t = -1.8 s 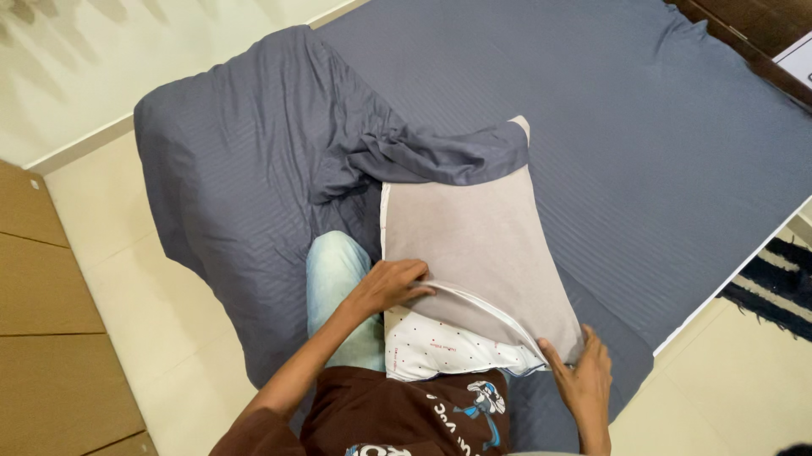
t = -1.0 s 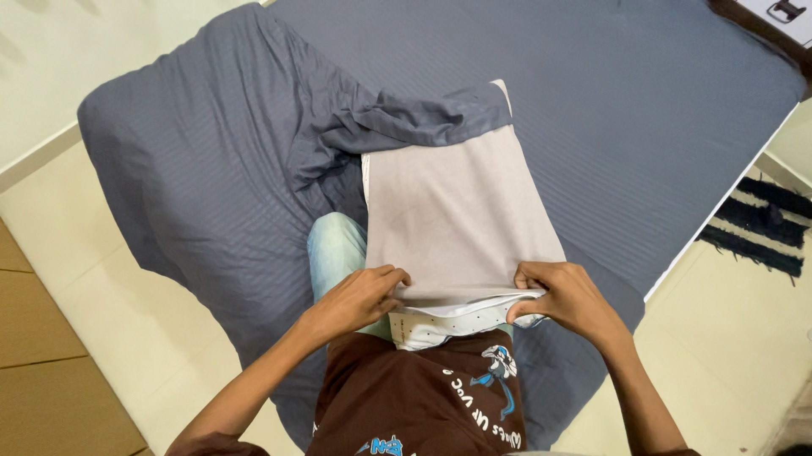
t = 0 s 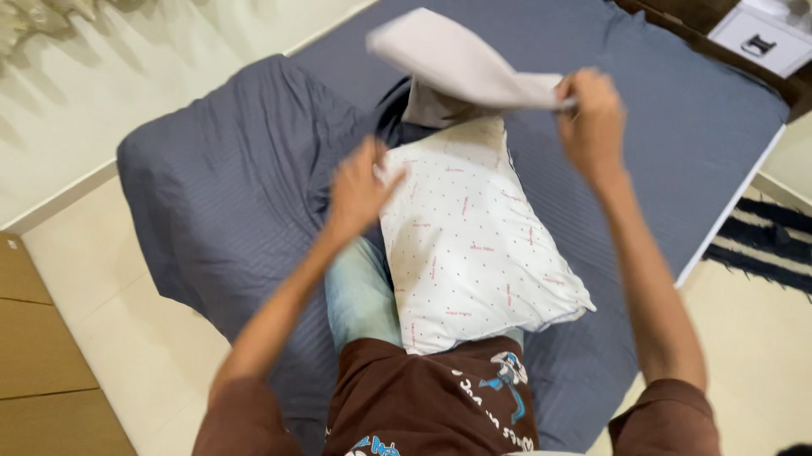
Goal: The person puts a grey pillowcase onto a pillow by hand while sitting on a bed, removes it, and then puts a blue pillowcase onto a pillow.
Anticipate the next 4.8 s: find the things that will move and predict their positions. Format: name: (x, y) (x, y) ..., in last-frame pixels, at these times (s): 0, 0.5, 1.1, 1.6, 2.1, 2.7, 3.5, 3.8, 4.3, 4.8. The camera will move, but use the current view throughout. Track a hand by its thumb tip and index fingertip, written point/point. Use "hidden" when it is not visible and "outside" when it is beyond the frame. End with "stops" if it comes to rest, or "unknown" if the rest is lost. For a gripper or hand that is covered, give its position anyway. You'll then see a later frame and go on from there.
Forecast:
grey pillowcase: (454, 70) (508, 171) (559, 259) (609, 237) (523, 48) (444, 170) stops
white dotted pillow: (469, 241) (470, 300) (489, 353) (489, 353) (489, 353) (489, 353) (519, 339) (516, 332) (508, 323) (508, 319)
left hand: (400, 176)/(376, 164) (388, 250)/(389, 236) (535, 251)/(545, 237) (525, 199)/(510, 188) (376, 10)/(380, 1) (434, 236)/(450, 212) (494, 193)/(497, 193) (480, 211)/(486, 206) (478, 251)/(469, 220) (474, 238)/(469, 228)
right hand: (562, 104)/(565, 102) (556, 245)/(550, 263) (568, 271)/(586, 296) (686, 205)/(686, 226) (711, 44)/(713, 65) (510, 234)/(547, 238) (495, 238)/(502, 211) (484, 229)/(512, 214) (485, 240)/(507, 231) (509, 221)/(516, 218)

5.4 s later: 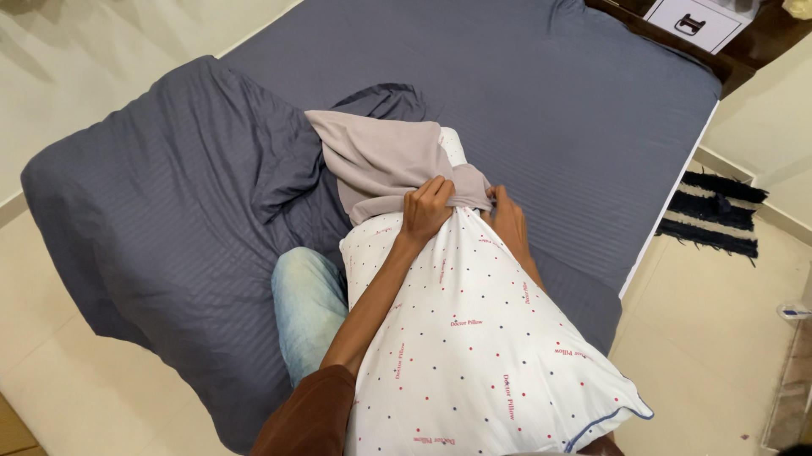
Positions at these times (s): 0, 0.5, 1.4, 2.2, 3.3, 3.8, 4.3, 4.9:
grey pillowcase: (387, 162) (410, 172) (403, 171) (404, 164) (406, 132) (393, 136) (392, 149) (396, 141)
white dotted pillow: (469, 336) (460, 349) (438, 344) (446, 340) (372, 263) (391, 271) (402, 275) (411, 275)
left hand: (443, 199)/(445, 196) (429, 216)/(435, 209) (347, 218)/(346, 204) (351, 195)/(346, 186) (330, 218)/(326, 209) (370, 186)/(365, 162) (405, 201)/(396, 180) (432, 180)/(432, 180)
right hand: (486, 210)/(491, 199) (522, 303)/(516, 290) (345, 280)/(344, 245) (361, 218)/(366, 207) (385, 131)/(378, 125) (407, 159)/(402, 145) (450, 197)/(458, 191) (450, 193)/(461, 176)

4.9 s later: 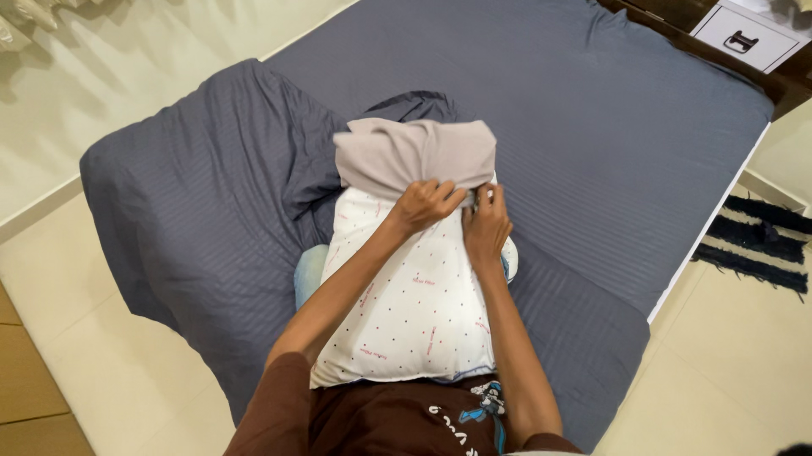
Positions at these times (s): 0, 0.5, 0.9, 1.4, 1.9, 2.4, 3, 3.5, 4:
grey pillowcase: (416, 155) (489, 146) (558, 184) (494, 174) (480, 165) (442, 155) (448, 145) (341, 158) (345, 179)
white dotted pillow: (409, 285) (451, 258) (485, 269) (462, 267) (479, 279) (478, 262) (461, 260) (423, 252) (406, 273)
left hand: (449, 194)/(449, 194) (503, 172)/(511, 165) (492, 172)/(499, 164) (431, 187)/(434, 172) (420, 169)/(415, 158) (396, 183)/(399, 167) (385, 179)/(382, 172) (347, 226)/(348, 216) (384, 215)/(374, 206)
right hand: (466, 207)/(478, 192) (517, 216)/(533, 202) (554, 273)/(564, 241) (527, 240)/(532, 225) (443, 189)/(438, 156) (440, 177)/(429, 160) (416, 173)/(414, 156) (372, 175)/(362, 144) (422, 197)/(426, 176)

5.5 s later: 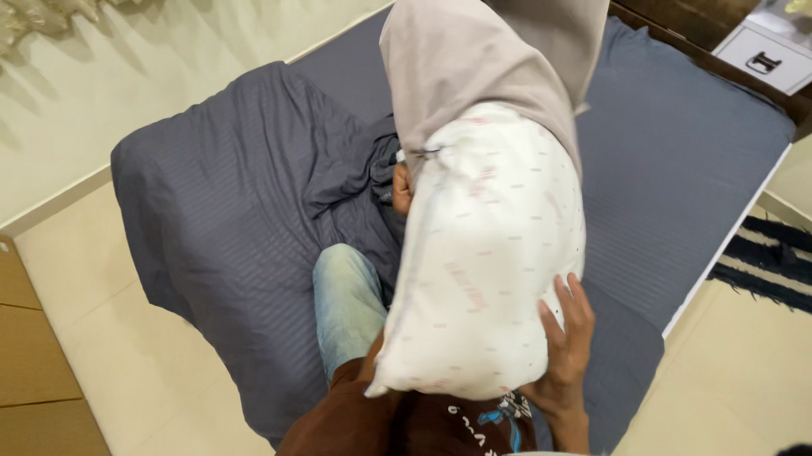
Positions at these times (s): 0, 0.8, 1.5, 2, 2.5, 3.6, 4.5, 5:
grey pillowcase: (488, 63) (470, 198) (469, 191) (463, 186) (421, 184) (449, 185) (449, 181) (451, 171)
white dotted pillow: (488, 247) (491, 315) (489, 312) (460, 280) (430, 278) (434, 271) (433, 260) (423, 235)
left hand: (432, 183)/(421, 184) (424, 240)/(411, 227) (416, 238)/(412, 219) (383, 241)/(377, 222) (378, 283)/(370, 265) (486, 241)/(487, 243) (493, 249)/(492, 248) (491, 234)/(485, 239)
right hand: (489, 356)/(540, 300) (408, 309)/(419, 238) (428, 257)/(432, 216) (407, 217)/(400, 201) (490, 239)/(496, 221) (516, 314)/(522, 287) (502, 261)/(537, 238) (511, 212)/(516, 211)

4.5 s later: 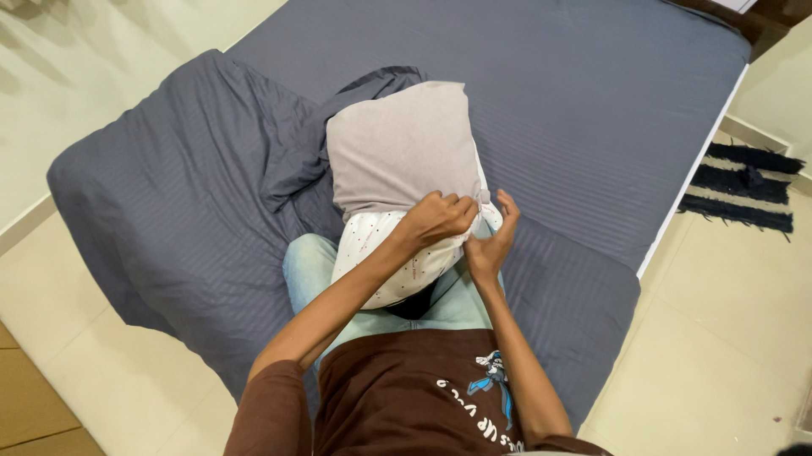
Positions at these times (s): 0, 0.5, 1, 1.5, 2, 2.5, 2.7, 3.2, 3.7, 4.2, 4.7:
grey pillowcase: (403, 149) (404, 139) (418, 157) (435, 165) (434, 168) (434, 176) (423, 184) (437, 172) (449, 129) (438, 139) (431, 139)
white dotted pillow: (400, 234) (385, 210) (400, 223) (425, 249) (440, 251) (429, 253) (426, 255) (441, 241) (462, 196) (446, 201) (445, 183)
left hand: (459, 213)/(457, 213) (453, 198)/(448, 204) (429, 220)/(419, 223) (473, 212)/(461, 214) (500, 245)/(490, 236) (366, 242)/(360, 235) (375, 235)/(365, 220) (382, 216)/(373, 198) (414, 165)/(414, 155) (390, 196)/(384, 185) (393, 224)/(393, 216)
right hand: (468, 224)/(499, 196) (471, 173)/(476, 171) (468, 233)/(470, 232) (519, 246)/(524, 252) (526, 252)/(530, 240) (441, 321)/(447, 316) (344, 328)/(356, 280) (384, 226)/(367, 191) (453, 157)/(440, 131) (411, 209)/(407, 182) (411, 181)/(403, 167)

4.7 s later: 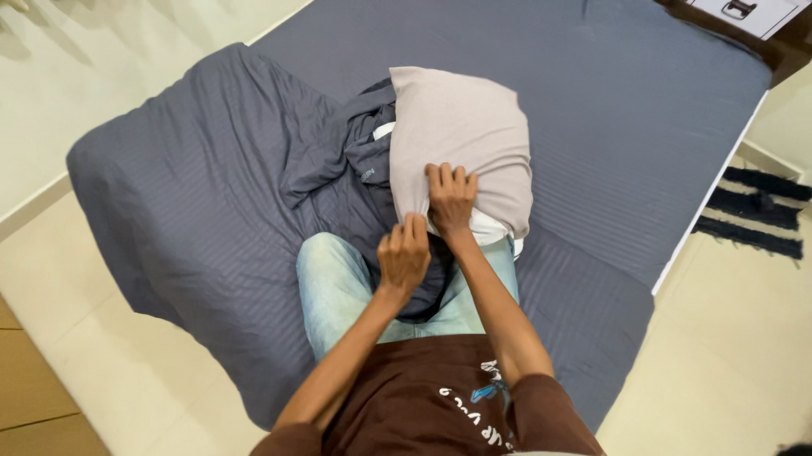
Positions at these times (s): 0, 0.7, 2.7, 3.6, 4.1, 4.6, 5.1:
grey pillowcase: (459, 146) (456, 170) (521, 60) (443, 221) (440, 224) (438, 217) (431, 232)
white dotted pillow: (469, 190) (458, 179) (521, 53) (443, 224) (441, 227) (439, 220) (431, 234)
left hand: (415, 227)/(415, 219) (401, 269)/(381, 238) (339, 7)/outside (429, 139)/(413, 114) (429, 173)/(413, 148) (371, 209)/(358, 191) (345, 346)/(343, 331)
right hand: (435, 186)/(429, 171) (521, 251)/(524, 243) (772, 18)/(747, 34) (441, 146)/(451, 119) (432, 173)/(443, 149) (504, 198)/(519, 189) (374, 360)/(380, 350)

